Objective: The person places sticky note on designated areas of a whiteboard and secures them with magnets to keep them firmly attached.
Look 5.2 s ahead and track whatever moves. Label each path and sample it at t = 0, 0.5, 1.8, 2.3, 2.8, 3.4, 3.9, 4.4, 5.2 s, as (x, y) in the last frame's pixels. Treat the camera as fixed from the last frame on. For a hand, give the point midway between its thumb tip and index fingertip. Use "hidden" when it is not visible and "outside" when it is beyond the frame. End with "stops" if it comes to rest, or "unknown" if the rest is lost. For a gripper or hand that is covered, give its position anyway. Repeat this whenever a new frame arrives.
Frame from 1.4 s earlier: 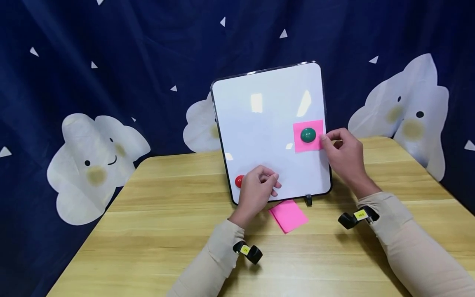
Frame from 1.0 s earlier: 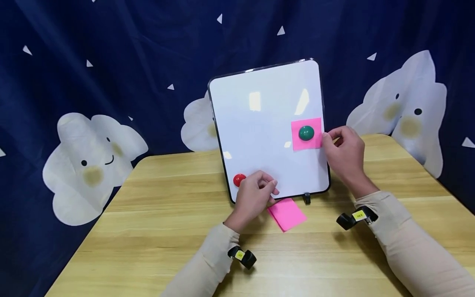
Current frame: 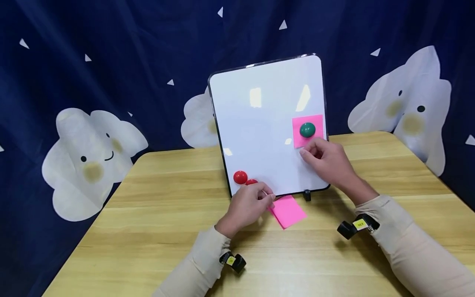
left hand: (273, 199) (271, 204) (274, 215) (275, 219) stops
right hand: (305, 153) (296, 163) (293, 189) (295, 202) (295, 212) (291, 213) (298, 216) (299, 214) (298, 212)

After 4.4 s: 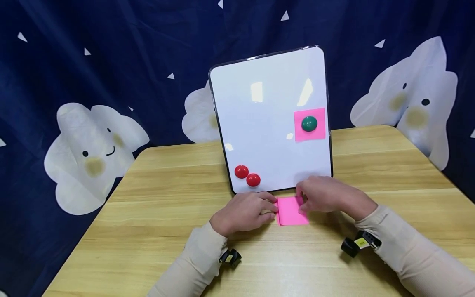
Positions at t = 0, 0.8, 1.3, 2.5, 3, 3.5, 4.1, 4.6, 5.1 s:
right hand: (300, 209) (299, 207) (299, 204) (299, 201) (299, 201) (295, 201) (294, 202) (297, 200) (304, 194)

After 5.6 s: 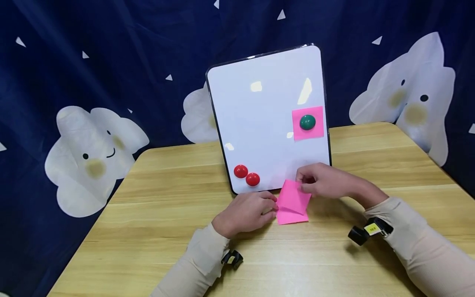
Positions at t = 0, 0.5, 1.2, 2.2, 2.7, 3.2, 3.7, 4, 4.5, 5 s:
pink sticky note: (295, 197) (293, 193) (293, 190) (290, 169) (288, 163) (290, 155) (286, 151) (284, 150) (285, 149) (284, 141)
left hand: (275, 213) (274, 211) (272, 207) (270, 206) (269, 205) (268, 203) (267, 202) stops
right hand: (301, 190) (297, 186) (297, 183) (298, 167) (300, 161) (302, 156) (297, 150) (295, 151) (297, 149) (296, 140)

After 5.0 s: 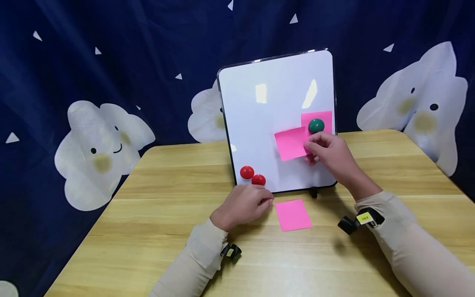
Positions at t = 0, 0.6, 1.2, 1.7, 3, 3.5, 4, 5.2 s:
pink sticky note: (292, 144) (292, 134) (293, 124) (296, 112) (290, 87) (286, 82) (284, 79) (281, 79)
left hand: (271, 202) (268, 199) (264, 192) (260, 187) (258, 181) (258, 183) stops
right hand: (305, 143) (304, 134) (306, 123) (309, 111) (302, 88) (297, 82) (296, 80) (292, 80)

